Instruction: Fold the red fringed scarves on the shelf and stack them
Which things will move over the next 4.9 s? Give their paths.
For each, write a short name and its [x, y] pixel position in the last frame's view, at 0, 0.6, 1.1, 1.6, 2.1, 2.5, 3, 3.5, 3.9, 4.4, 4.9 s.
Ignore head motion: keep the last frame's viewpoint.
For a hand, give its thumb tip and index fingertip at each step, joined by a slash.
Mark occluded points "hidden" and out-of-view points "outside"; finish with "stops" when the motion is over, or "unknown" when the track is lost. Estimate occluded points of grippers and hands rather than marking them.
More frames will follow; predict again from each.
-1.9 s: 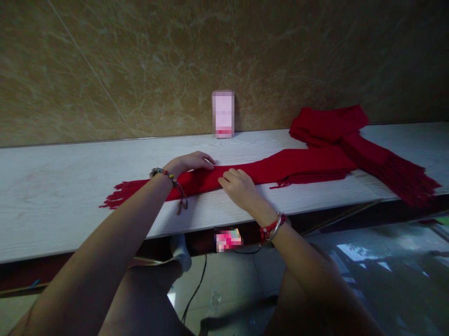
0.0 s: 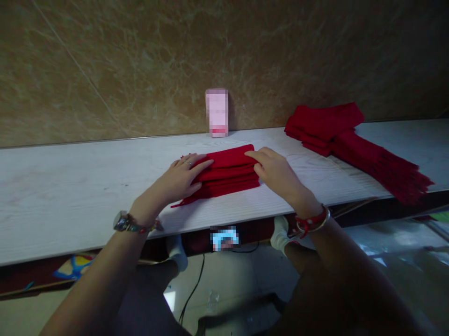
left hand: [199, 182]/[211, 162] [200, 184]/[208, 164] [202, 179]/[212, 165] [193, 182]/[211, 169] [191, 170]/[199, 158] [187, 162]/[198, 157] [184, 181]/[199, 175] [180, 176]/[196, 170] [192, 171]/[196, 169] [216, 174]/[215, 161] [219, 172]/[217, 159]
right hand: [258, 162]/[242, 153] [260, 163]/[243, 155] [261, 165]/[244, 155] [260, 172]/[244, 162] [247, 168]/[231, 162] [247, 167]/[233, 161] [251, 170]/[235, 166] [253, 166]/[236, 161] [247, 167]/[235, 161] [251, 164]/[241, 154] [240, 166]/[231, 158]

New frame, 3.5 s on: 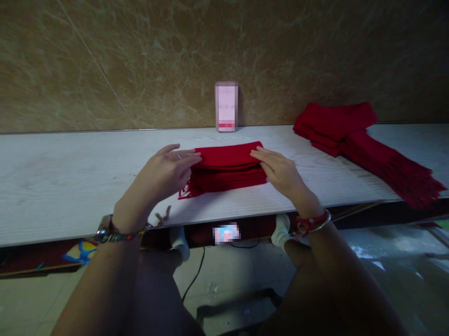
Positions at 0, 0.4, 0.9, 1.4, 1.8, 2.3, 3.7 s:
left hand: [189, 169]/[204, 164] [201, 164]/[203, 163] [223, 169]/[222, 156] [226, 168]/[224, 154] [226, 170]/[224, 156] [231, 182]/[230, 159] [210, 169]/[210, 174]
right hand: [261, 162]/[244, 156] [256, 163]/[243, 156] [258, 160]/[248, 150] [248, 162]/[238, 154] [261, 164]/[251, 160] [252, 168]/[244, 153] [230, 162]/[221, 148]

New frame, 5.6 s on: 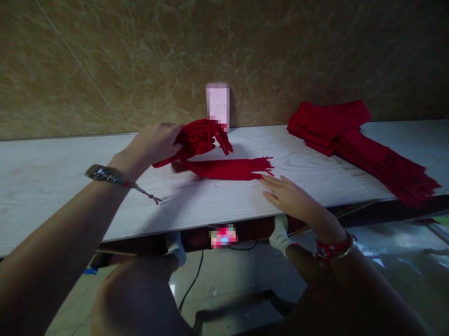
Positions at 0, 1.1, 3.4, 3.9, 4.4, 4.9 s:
red fringed scarf: hidden [184, 172] hidden [143, 180] stops
right hand: [265, 193]/[256, 181] [276, 167]/[267, 164] [261, 175]/[257, 164] [247, 179]/[241, 168] [221, 172]/[217, 159] [271, 170]/[264, 160]

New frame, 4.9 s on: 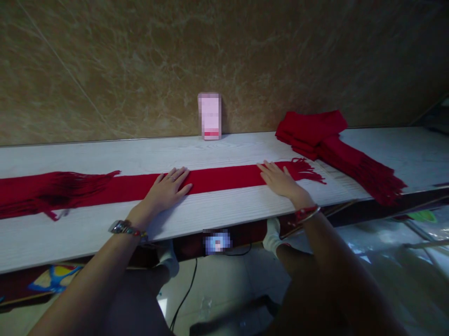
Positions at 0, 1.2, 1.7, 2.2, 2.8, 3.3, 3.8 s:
red fringed scarf: [137, 188] [137, 188] [137, 188] [120, 188] [111, 190] [130, 185] [178, 178]
left hand: [189, 184]/[188, 171] [185, 185]/[186, 173] outside outside outside outside [158, 174]/[174, 164]
right hand: [262, 175]/[256, 165] [260, 170]/[257, 161] [125, 182]/[121, 172] [44, 193]/[47, 199] [45, 188]/[46, 193] [87, 153]/[76, 156] [264, 146]/[249, 146]

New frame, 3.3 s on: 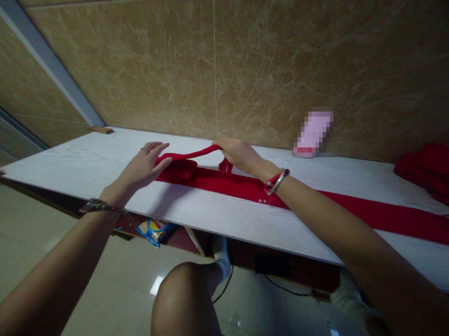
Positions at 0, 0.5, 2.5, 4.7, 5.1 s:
red fringed scarf: [224, 180] [272, 188] [276, 190] [251, 189] [266, 196]
left hand: [172, 159]/[168, 146] [265, 180]/[275, 173] [181, 170]/[178, 166] [177, 176]/[179, 167] [189, 161]/[184, 152]
right hand: [221, 149]/[211, 149] [430, 187]/[395, 180] [303, 200]/[280, 191] [416, 218]/[379, 199] [409, 215]/[375, 196]

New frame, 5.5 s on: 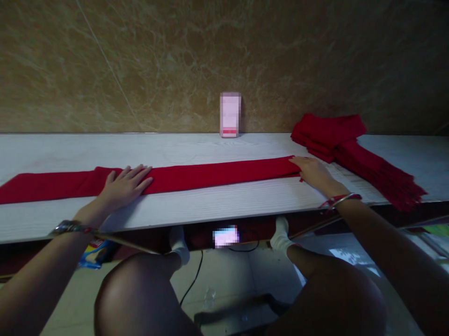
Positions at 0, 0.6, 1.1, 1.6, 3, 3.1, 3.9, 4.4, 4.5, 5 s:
left hand: [148, 177]/[150, 171] [171, 170]/[172, 162] [228, 185]/[226, 170] [228, 187]/[226, 170] [245, 183]/[242, 170] [245, 183]/[242, 170] [245, 184]/[242, 170] [246, 185]/[249, 173] stops
right hand: [302, 170]/[288, 162] [285, 178]/[272, 160] [287, 174]/[272, 163] [298, 176]/[279, 164] [278, 167]/[278, 167] [280, 165]/[279, 164] [300, 161]/[293, 155] [300, 174]/[298, 177] [308, 173]/[307, 178] [309, 183]/[304, 182]

